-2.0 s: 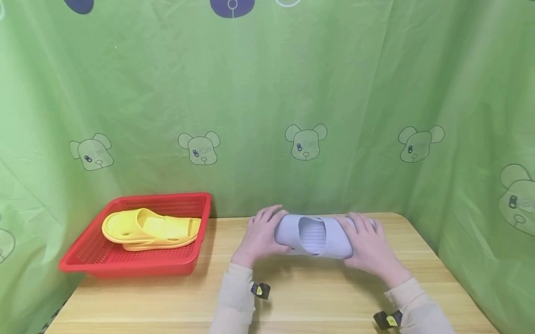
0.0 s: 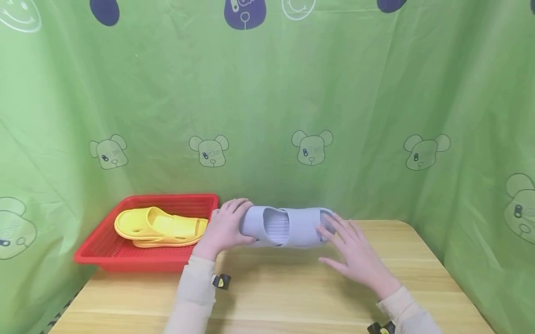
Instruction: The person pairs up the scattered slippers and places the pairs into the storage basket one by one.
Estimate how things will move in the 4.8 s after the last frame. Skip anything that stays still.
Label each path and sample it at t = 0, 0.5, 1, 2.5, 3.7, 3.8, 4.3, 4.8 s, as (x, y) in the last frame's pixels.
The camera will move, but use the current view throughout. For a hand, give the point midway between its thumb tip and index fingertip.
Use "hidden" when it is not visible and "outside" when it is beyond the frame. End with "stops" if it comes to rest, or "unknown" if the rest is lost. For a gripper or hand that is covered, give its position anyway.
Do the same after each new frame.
nested pair of lavender slippers: (280, 227) (266, 222) (246, 216) (205, 214) (183, 212) (180, 212) (170, 211) (160, 212)
left hand: (268, 221) (253, 216) (234, 214) (193, 213) (170, 213) (167, 213) (157, 213) (148, 213)
right hand: (331, 241) (323, 247) (315, 254) (289, 271) (255, 273) (253, 274) (238, 275) (227, 276)

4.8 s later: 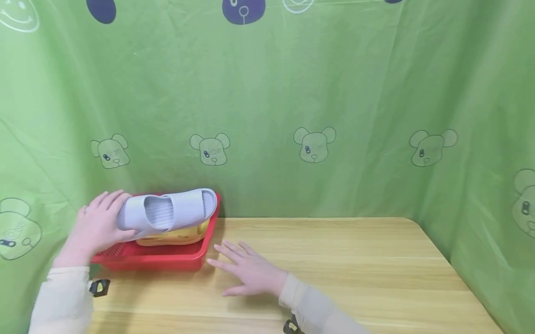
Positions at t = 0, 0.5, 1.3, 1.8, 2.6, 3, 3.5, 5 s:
nested pair of lavender slippers: (162, 212) (154, 216) (147, 223) (146, 226) (150, 230) (153, 232) stops
left hand: (150, 214) (142, 215) (136, 218) (138, 219) (144, 222) (148, 223) (151, 223) (155, 227)

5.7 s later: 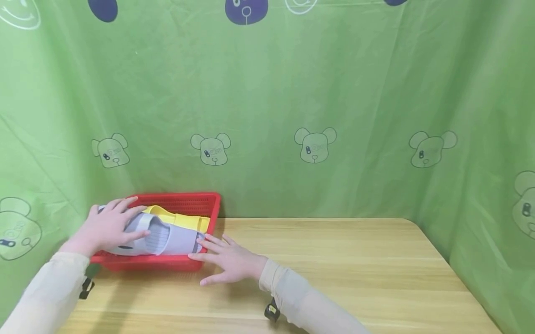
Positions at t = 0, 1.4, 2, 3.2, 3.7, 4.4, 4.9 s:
left hand: (164, 220) (159, 216) (157, 218) (152, 221) stops

